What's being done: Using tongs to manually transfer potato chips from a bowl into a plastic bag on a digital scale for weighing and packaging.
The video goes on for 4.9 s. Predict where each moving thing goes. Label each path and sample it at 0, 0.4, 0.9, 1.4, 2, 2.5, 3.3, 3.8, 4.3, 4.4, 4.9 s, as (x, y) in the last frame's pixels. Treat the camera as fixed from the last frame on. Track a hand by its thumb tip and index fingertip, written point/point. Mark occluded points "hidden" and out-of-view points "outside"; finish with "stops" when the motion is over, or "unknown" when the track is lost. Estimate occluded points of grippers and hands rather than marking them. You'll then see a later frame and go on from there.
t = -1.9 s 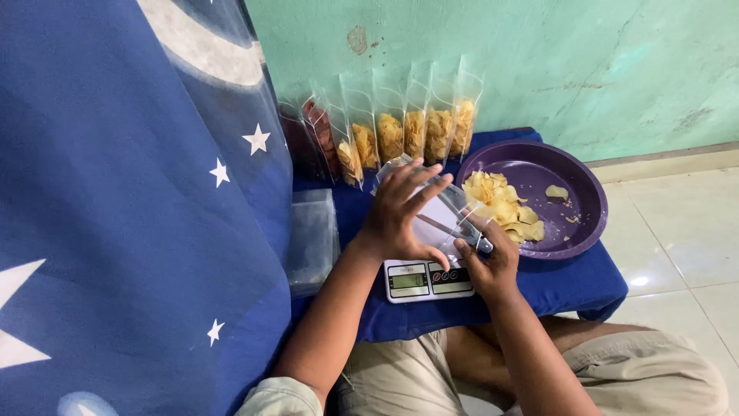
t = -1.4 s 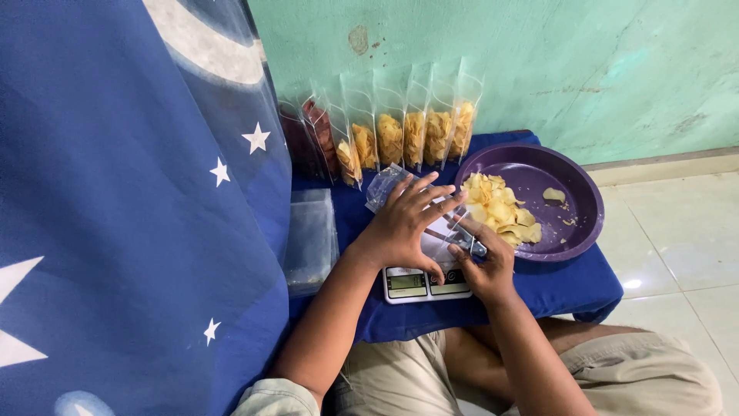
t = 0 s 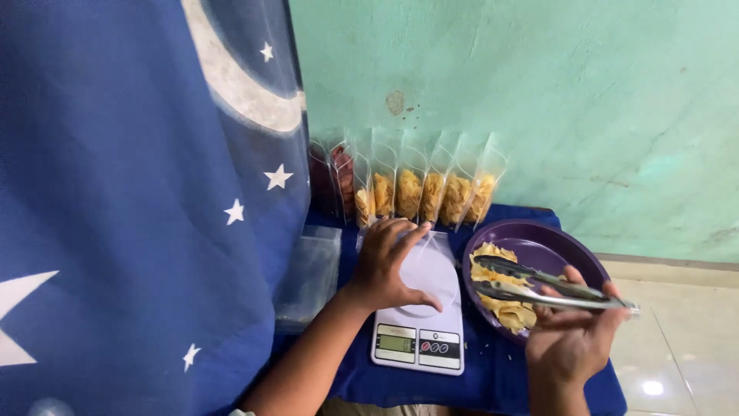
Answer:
metal tongs: (552, 289) (529, 287) (523, 285) (562, 275) (566, 282) (557, 304) (536, 324) (547, 309) (528, 293) (529, 294) (537, 295)
clear plastic bag: (413, 261) (413, 266) (419, 261) (399, 260) (391, 261) (391, 257) (391, 268) (392, 268) (394, 268) (393, 268) (386, 263)
left hand: (445, 307)/(427, 226) (438, 307)/(413, 231) (445, 287)/(406, 224) (433, 284)/(384, 228) (421, 280)/(373, 229) (422, 280)/(371, 229) (422, 277)/(377, 238) (422, 279)/(377, 237) (423, 280)/(380, 239) (423, 279)/(379, 238) (417, 275)/(371, 232)
right hand: (628, 312)/(611, 282) (585, 290)/(572, 273) (531, 294)/(549, 266) (580, 286)/(586, 260) (599, 281)/(585, 266) (531, 311)/(568, 300) (524, 345)/(549, 316) (530, 316)/(565, 302) (516, 297)/(547, 301) (516, 298)/(547, 300) (525, 298)/(556, 304)

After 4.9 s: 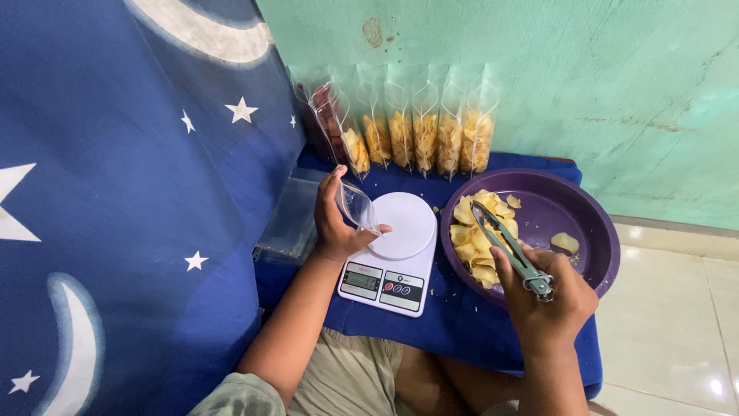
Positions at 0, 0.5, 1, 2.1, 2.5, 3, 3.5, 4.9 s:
metal tongs: (512, 250) (512, 247) (511, 244) (453, 284) (412, 286) (408, 270) (499, 269) (491, 204)
pale potato chip: hidden hidden hidden (399, 198) (366, 210) hidden hidden hidden
right hand: (499, 252)/(530, 260) (499, 251)/(534, 251) (495, 249)/(525, 250) (440, 301)/(484, 310) (403, 299)/(432, 311) (396, 292)/(432, 292) (479, 292)/(542, 282) (497, 197)/(520, 196)

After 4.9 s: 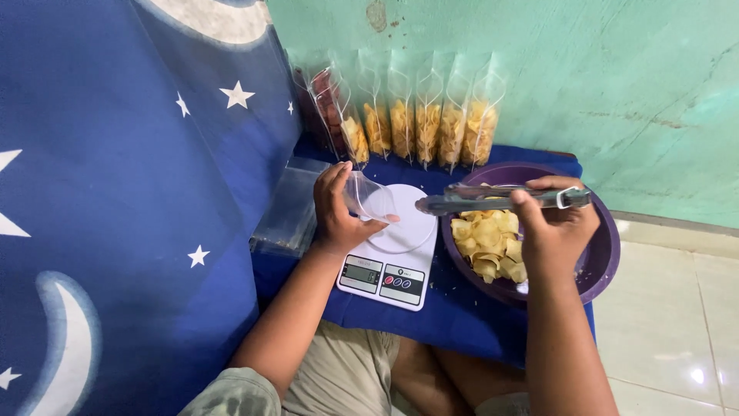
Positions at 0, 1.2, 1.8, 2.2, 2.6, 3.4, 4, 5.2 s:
metal tongs: (502, 200) (540, 204) (544, 199) (523, 204) (492, 213) (532, 196) (525, 194) (541, 198)
clear plastic bag: (369, 196) (371, 197) (376, 197) (386, 193) (384, 194) (371, 202) stops
round potato chip: hidden (465, 225) (447, 198) (425, 186) (402, 191) hidden hidden hidden
left hand: (398, 215)/(350, 167) (401, 211)/(351, 167) (401, 211)/(353, 166) (404, 214)/(360, 166) (407, 215)/(367, 163) (403, 213)/(352, 170) stops
right hand: (510, 192)/(532, 191) (552, 183)/(568, 178) (571, 180)/(590, 178) (528, 199)/(549, 198) (491, 217)/(514, 213) (541, 183)/(556, 192) (524, 175)/(536, 184) (555, 189)/(575, 189)

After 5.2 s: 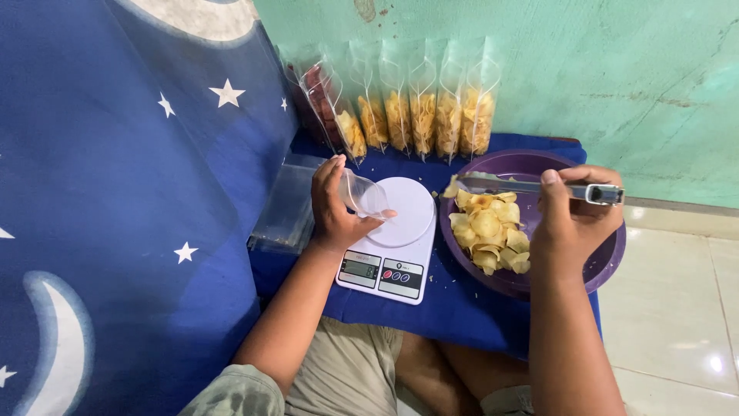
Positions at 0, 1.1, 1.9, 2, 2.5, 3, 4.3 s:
metal tongs: (537, 188) (498, 193) (547, 186) (547, 185) (547, 185) (545, 184) (452, 205)
clear plastic bag: (363, 195) (372, 192) (361, 197) (361, 197) (361, 196) (370, 192) (382, 195)
yellow potato chip: hidden hidden hidden hidden hidden (449, 175) (384, 208)
left hand: (396, 206)/(342, 164) (400, 221)/(358, 161) (397, 209)/(338, 167) (397, 209)/(338, 167) (397, 208)/(340, 166) (398, 207)/(347, 162) (404, 229)/(374, 163)
right hand: (551, 178)/(572, 177) (517, 195)/(539, 194) (550, 170)/(566, 178) (550, 169)/(564, 177) (548, 169)/(561, 171) (571, 174)/(592, 176) (453, 215)/(470, 205)

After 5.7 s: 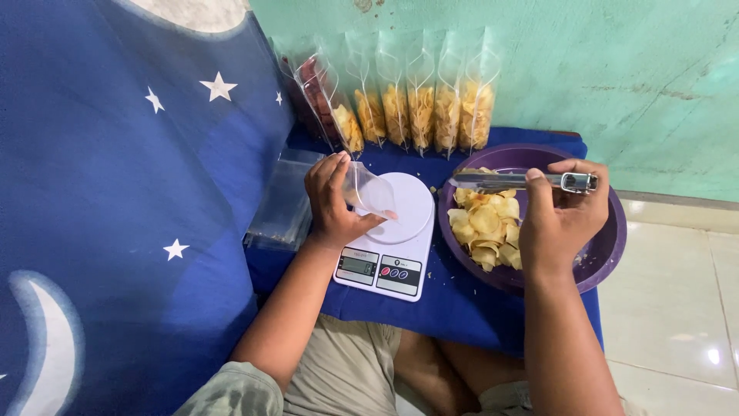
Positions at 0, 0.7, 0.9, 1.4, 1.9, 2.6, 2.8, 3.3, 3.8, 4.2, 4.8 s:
metal tongs: (522, 181) (523, 179) (524, 179) (524, 180) (530, 175) (464, 194) (454, 194) (527, 163) (534, 188) (525, 191) (506, 192)
small potato chip: hidden hidden hidden (458, 187) (444, 173) (378, 193) hidden hidden hidden hidden hidden
right hand: (538, 175)/(557, 169) (536, 169)/(553, 166) (536, 170)/(553, 167) (537, 172)/(554, 168) (560, 174)/(579, 169) (486, 202)/(508, 196) (475, 202)/(498, 193) (563, 172)/(593, 142) (559, 176)/(592, 136) (531, 175)/(549, 133) (499, 169)/(518, 146)

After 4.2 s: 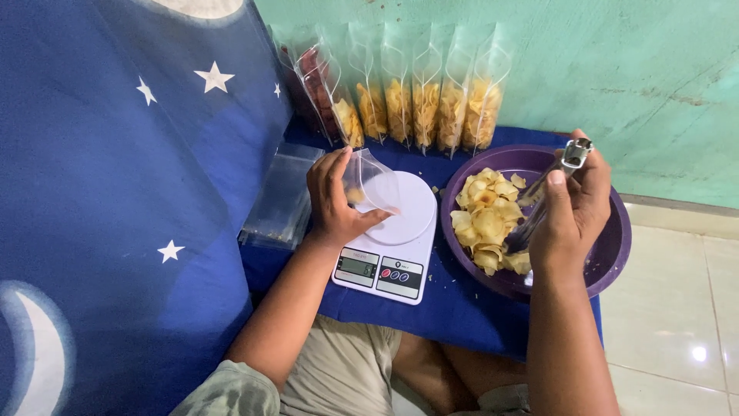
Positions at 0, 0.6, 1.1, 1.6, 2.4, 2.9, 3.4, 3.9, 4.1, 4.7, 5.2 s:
metal tongs: (547, 194) (527, 195) (535, 183) (513, 185) (544, 177) (555, 178) (554, 178) (555, 178) (556, 177) (538, 179) (543, 181)
golden potato chip: hidden hidden hidden hidden hidden hidden hidden hidden hidden (466, 203) (442, 192)
right hand: (555, 178)/(576, 134) (521, 170)/(540, 147) (518, 181)/(546, 153) (497, 183)/(519, 173) (538, 163)/(571, 154) (566, 161)/(592, 158) (562, 159)/(586, 160) (556, 164)/(583, 164) (559, 164)/(583, 163) (535, 167)/(560, 163) (556, 178)/(580, 167)

